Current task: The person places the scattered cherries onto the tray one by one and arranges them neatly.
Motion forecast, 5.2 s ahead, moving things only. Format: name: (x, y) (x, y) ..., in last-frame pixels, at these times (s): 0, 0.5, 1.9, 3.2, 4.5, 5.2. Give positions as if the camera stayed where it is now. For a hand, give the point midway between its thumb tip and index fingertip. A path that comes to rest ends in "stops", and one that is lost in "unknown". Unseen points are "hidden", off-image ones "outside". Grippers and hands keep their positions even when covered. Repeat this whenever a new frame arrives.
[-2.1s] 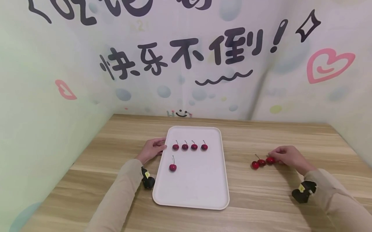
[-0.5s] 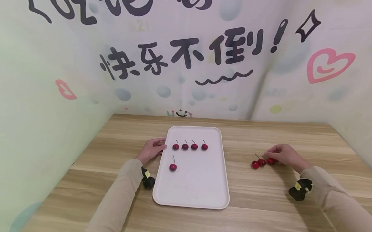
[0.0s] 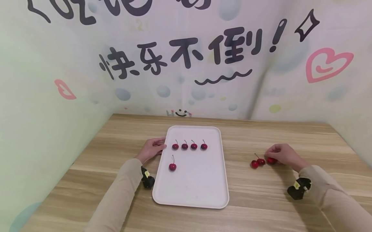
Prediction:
red cherry with stem: (270, 160) (272, 160) (255, 155) (202, 161) (184, 167) (184, 166)
right hand: (265, 155) (266, 152) (249, 147) (196, 154) (183, 159) (184, 159)

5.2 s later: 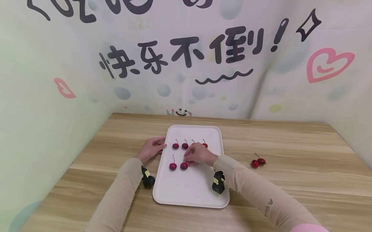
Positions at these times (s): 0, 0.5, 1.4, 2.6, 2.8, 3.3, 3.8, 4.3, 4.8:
right hand: (184, 159) (184, 160) (184, 159) (242, 148) (249, 148) (256, 150) (255, 153) stops

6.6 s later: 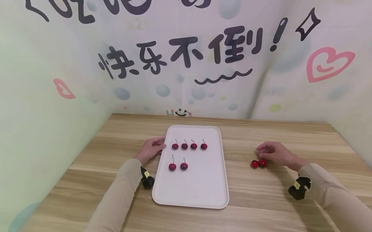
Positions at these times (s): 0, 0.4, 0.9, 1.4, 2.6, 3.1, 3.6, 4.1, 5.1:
red cherry with stem: (263, 163) (261, 160) (252, 156) (230, 160) (198, 166) stops
right hand: (257, 153) (259, 150) (250, 146) (226, 150) (194, 157) (193, 157) (193, 157) (194, 157) (204, 152)

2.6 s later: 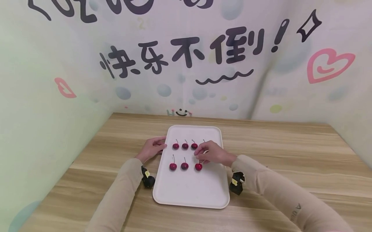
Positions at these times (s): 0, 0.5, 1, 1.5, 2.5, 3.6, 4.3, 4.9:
right hand: (195, 157) (193, 157) (194, 157) (194, 157) (205, 152) (255, 155) (258, 161) (257, 165)

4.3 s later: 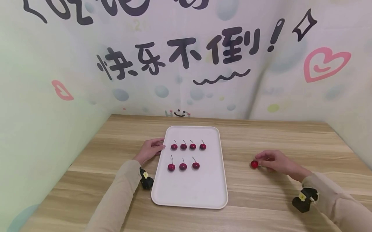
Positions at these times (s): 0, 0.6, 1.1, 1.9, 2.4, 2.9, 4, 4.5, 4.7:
red cherry with stem: (255, 164) (254, 163) (252, 164) (251, 162) (251, 162) (252, 160) (252, 165) (248, 163) (246, 162)
right hand: (256, 161) (255, 164) (254, 166) (255, 162) (253, 158) (251, 158) (250, 156) (248, 154) (248, 153)

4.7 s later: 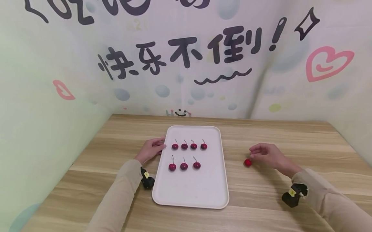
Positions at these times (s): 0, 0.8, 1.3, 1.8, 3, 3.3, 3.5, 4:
red cherry with stem: (248, 162) (242, 160) (230, 159) (216, 163) (210, 166) stops
right hand: (249, 153) (243, 150) (231, 149) (215, 153) (205, 158) stops

